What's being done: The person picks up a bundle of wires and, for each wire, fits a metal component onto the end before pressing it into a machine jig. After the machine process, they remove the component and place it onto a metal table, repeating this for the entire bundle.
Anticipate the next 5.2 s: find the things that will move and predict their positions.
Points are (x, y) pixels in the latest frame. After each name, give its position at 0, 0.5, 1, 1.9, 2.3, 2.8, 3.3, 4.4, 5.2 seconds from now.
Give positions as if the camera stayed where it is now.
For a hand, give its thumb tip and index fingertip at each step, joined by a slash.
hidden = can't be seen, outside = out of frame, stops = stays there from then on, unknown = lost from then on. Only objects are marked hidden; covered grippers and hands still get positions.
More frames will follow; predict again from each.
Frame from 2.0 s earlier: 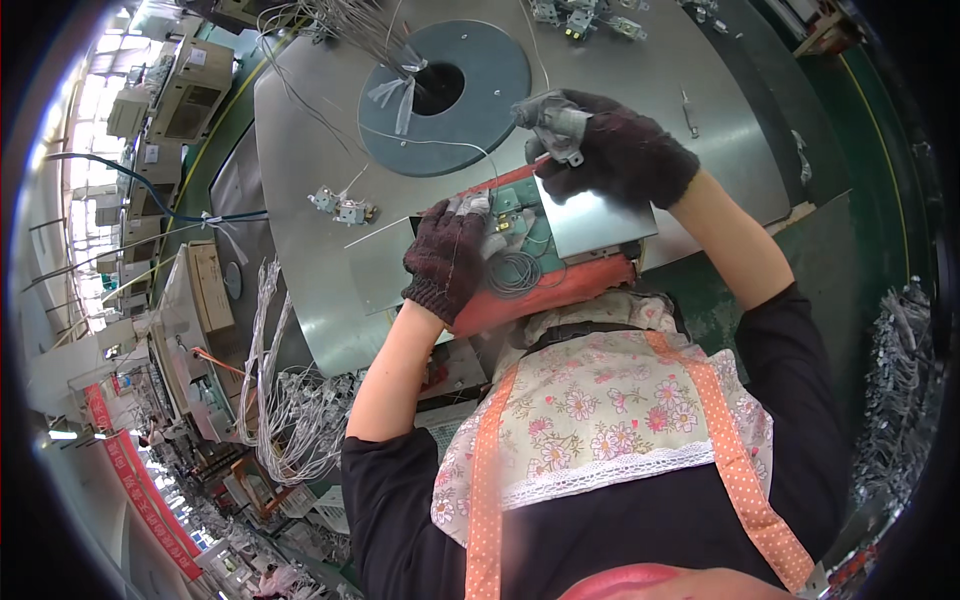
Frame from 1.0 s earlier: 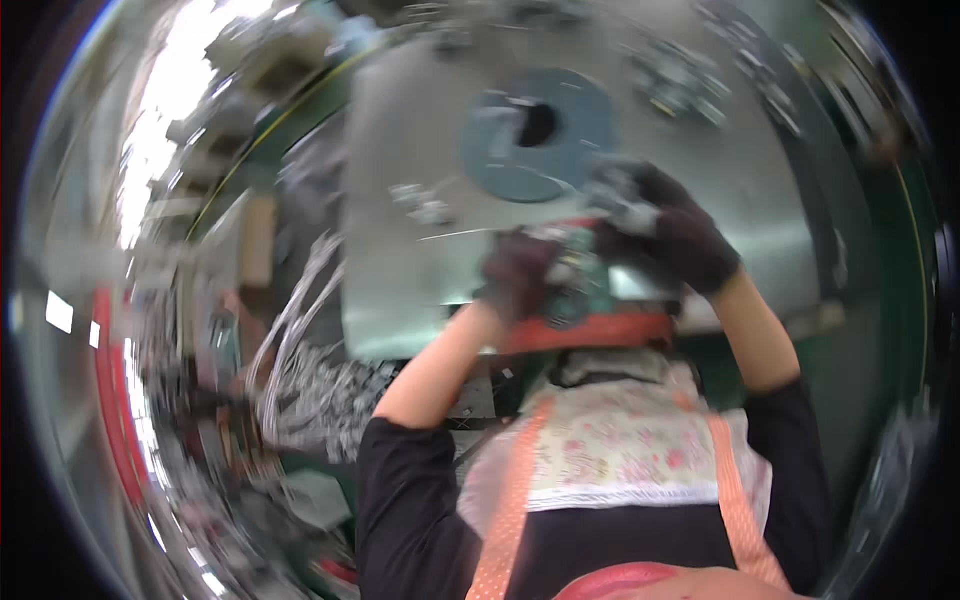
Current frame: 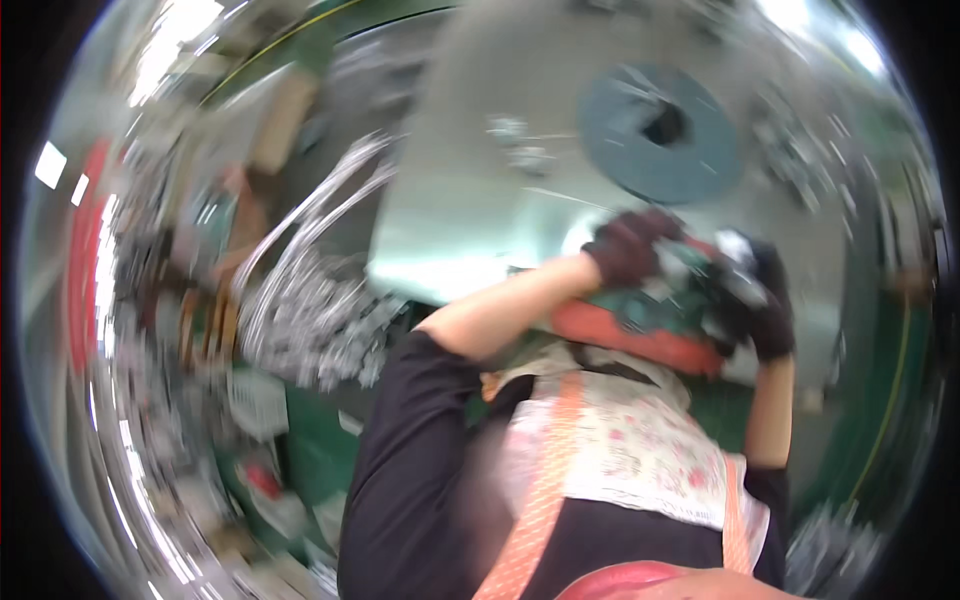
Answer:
metal thermostat with wire 1: (670, 258) (625, 220) (577, 185) stops
metal thermostat with wire 2: (734, 255) (660, 273) (651, 273) (637, 274) (641, 261) (639, 265) (655, 265) stops
metal thermostat with wire 3: hidden hidden hidden hidden hidden (739, 187) (804, 280) (773, 295) (781, 270)
left hand: (666, 263)/(674, 232) (590, 185)/(583, 170) (644, 286)/(657, 269) (638, 276)/(635, 256) (649, 289)/(658, 248) (643, 292)/(649, 257) (660, 285)/(671, 246) (648, 281)/(656, 248) (656, 284)/(668, 247)
right hand: (722, 280)/(725, 250) (670, 288)/(664, 261) (650, 299)/(671, 237) (732, 171)/(734, 164) (727, 154)/(736, 140) (742, 194)/(743, 182) (798, 307)/(799, 283) (785, 303)/(756, 246) (780, 292)/(770, 230)

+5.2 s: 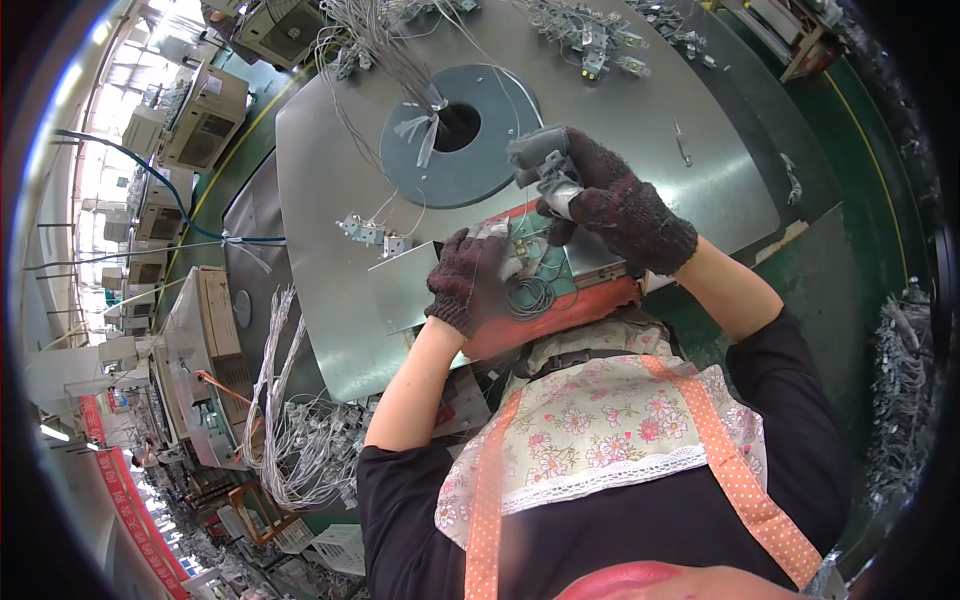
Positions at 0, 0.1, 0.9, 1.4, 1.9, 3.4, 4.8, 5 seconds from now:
metal thermostat with wire 2: (507, 247) (506, 247) (516, 250) (522, 242) hidden (408, 236) stops
metal thermostat with wire 3: (552, 177) (539, 180) (517, 183) (545, 224) (509, 259) (512, 255) (504, 250) (506, 249)
metal thermostat with wire 4: hidden hidden hidden hidden hidden (628, 68) (624, 183) (581, 173)
left hand: (520, 262)/(506, 226) (519, 264)/(509, 228) (521, 267)/(522, 234) (524, 243)/(510, 212) (394, 228)/(383, 215) (525, 271)/(506, 232) (511, 265)/(499, 226) (512, 265)/(499, 227)
right hand: (558, 199)/(519, 154) (562, 200)/(510, 151) (530, 215)/(489, 158) (554, 249)/(535, 197) (524, 258)/(508, 245) (622, 76)/(627, 53) (676, 178)/(598, 138) (605, 153)/(552, 142)

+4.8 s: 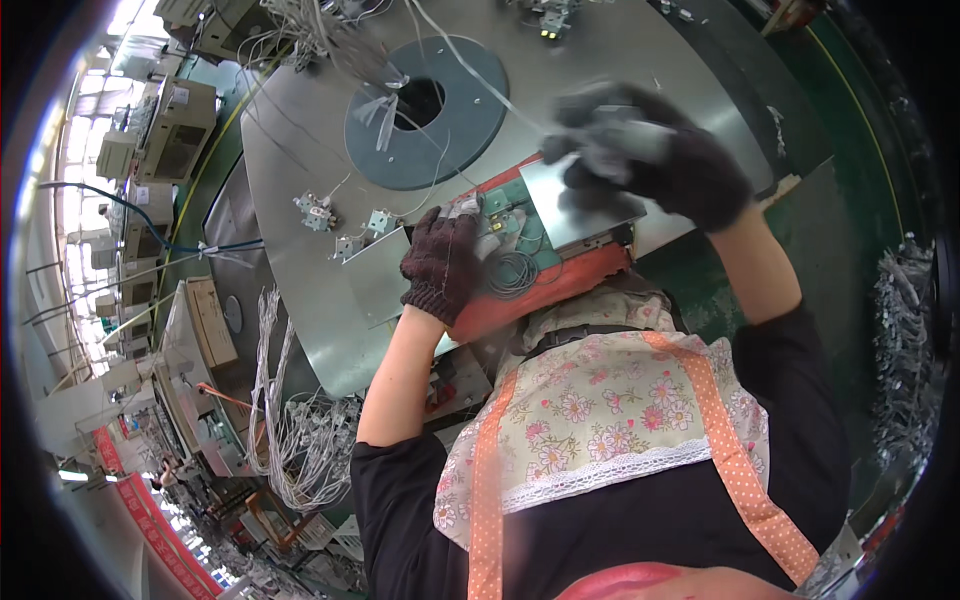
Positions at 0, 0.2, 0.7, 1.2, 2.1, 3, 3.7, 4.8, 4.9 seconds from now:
metal thermostat with wire 3: (486, 225) (488, 224) (486, 218) (510, 218) hidden (389, 225) stops
metal thermostat with wire 4: (603, 147) (555, 138) (553, 148) (714, 96) (487, 231) hidden (488, 236) stops
bundle of wires with metal components: (552, 12) (552, 12) (552, 12) (552, 12) (552, 12) (552, 12) outside stops
left hand: (494, 240)/(478, 201) (494, 240)/(478, 201) (499, 235)/(480, 199) (514, 226)/(495, 209) (408, 201)/(403, 195) (495, 240)/(489, 220) (510, 246)/(486, 216) (502, 249)/(484, 216) (502, 249)/(485, 216)
right hand: (663, 138)/(570, 98) (580, 114)/(521, 108) (585, 174)/(515, 111) (717, 117)/(654, 79) (513, 238)/(490, 223) (501, 247)/(467, 210) (560, 14)/outside outside outside

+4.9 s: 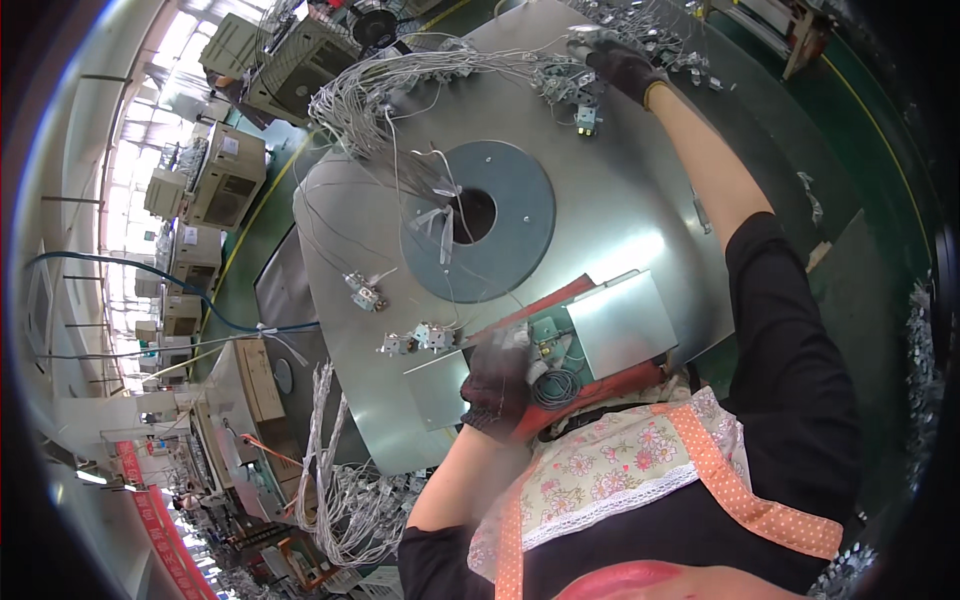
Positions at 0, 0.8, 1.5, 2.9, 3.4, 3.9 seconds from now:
metal thermostat with wire 5: (586, 117) (586, 117) (586, 117) (642, 205) (684, 181) (658, 320)
bundle of wires with metal components: (567, 78) (607, 113) (625, 123) (613, 115) stops
left hand: (543, 365)/(527, 335) (533, 365)/(521, 332) (537, 367)/(523, 331) (543, 360)/(525, 327) (540, 340)/(523, 311) (435, 302)/(430, 288)
right hand: (578, 68)/(580, 51) (627, 60)/(620, 23) (572, 87)/(550, 70) (635, 230)/(626, 192) (661, 208)/(660, 169) (697, 345)/(613, 270)

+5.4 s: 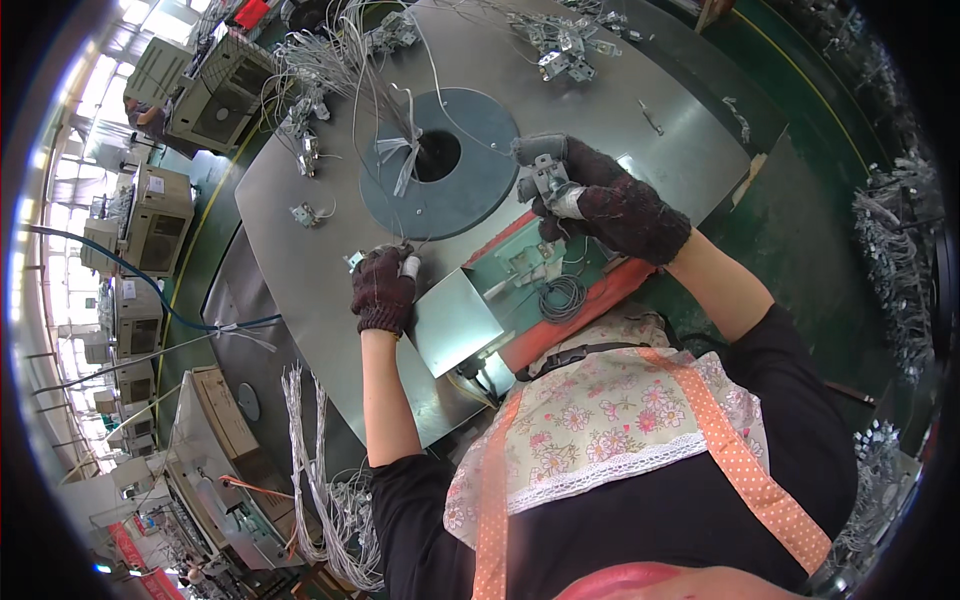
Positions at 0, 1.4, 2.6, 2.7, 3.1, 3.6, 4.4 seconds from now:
metal thermostat with wire 5: (546, 177) (537, 259) (528, 261) (524, 263) (520, 266) (520, 275) (521, 263)
bundle of wires with metal components: (561, 45) (561, 45) (561, 45) (561, 45) (566, 36) (566, 26) (577, 45)
left hand: (411, 260)/(402, 250) (446, 264)/(434, 257) (542, 274)/(513, 244) (544, 275)/(516, 245) (540, 280)/(513, 247) (543, 284)/(517, 251) (541, 273)/(514, 241)
right hand: (562, 200)/(519, 153) (552, 254)/(533, 245) (569, 94)/(557, 75) (566, 96)/(555, 80) (556, 78)/(557, 57) (567, 43)/(553, 32) (653, 150)/(631, 124)

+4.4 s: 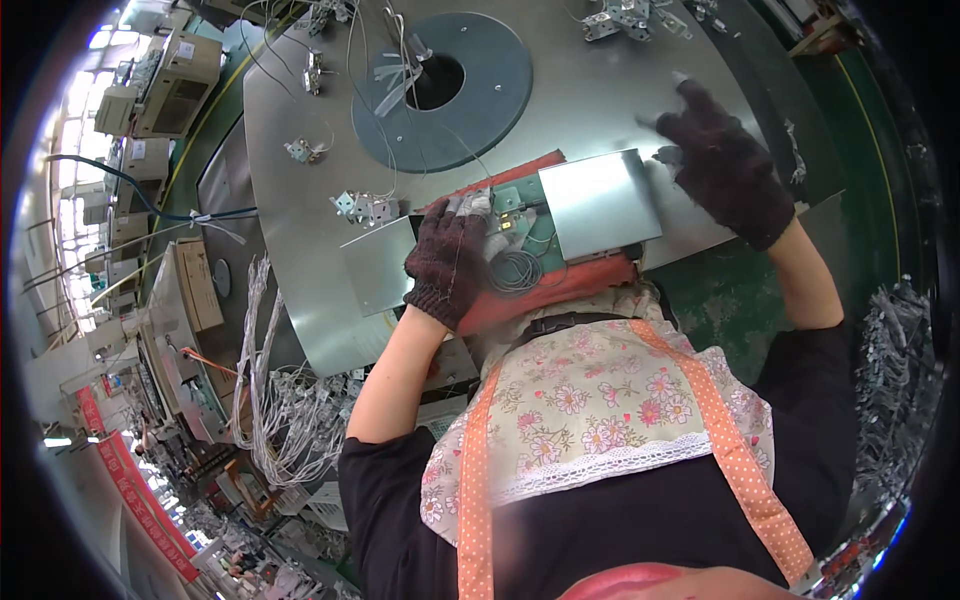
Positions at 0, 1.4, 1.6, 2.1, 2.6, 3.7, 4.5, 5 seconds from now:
metal thermostat with wire 5: (489, 222) (487, 218) (491, 219) (490, 219) (491, 221) (495, 216) (470, 169) hidden
metal thermostat with wire 6: hidden (584, 172) (565, 152) (605, 132) (584, 109) (547, 133) (531, 185) (491, 224)
left hand: (506, 239)/(487, 198) (499, 234)/(482, 189) (500, 232)/(485, 189) (505, 233)/(487, 189) (508, 235)/(488, 188) (509, 233)/(492, 189) (482, 202)/(477, 170) (370, 180)/(363, 167)
right hand: (676, 155)/(659, 116) (624, 136)/(575, 112) (583, 121)/(534, 109) (624, 145)/(568, 82) (585, 117)/(566, 81) (573, 170)/(532, 87) (547, 215)/(533, 168) (508, 225)/(492, 215)

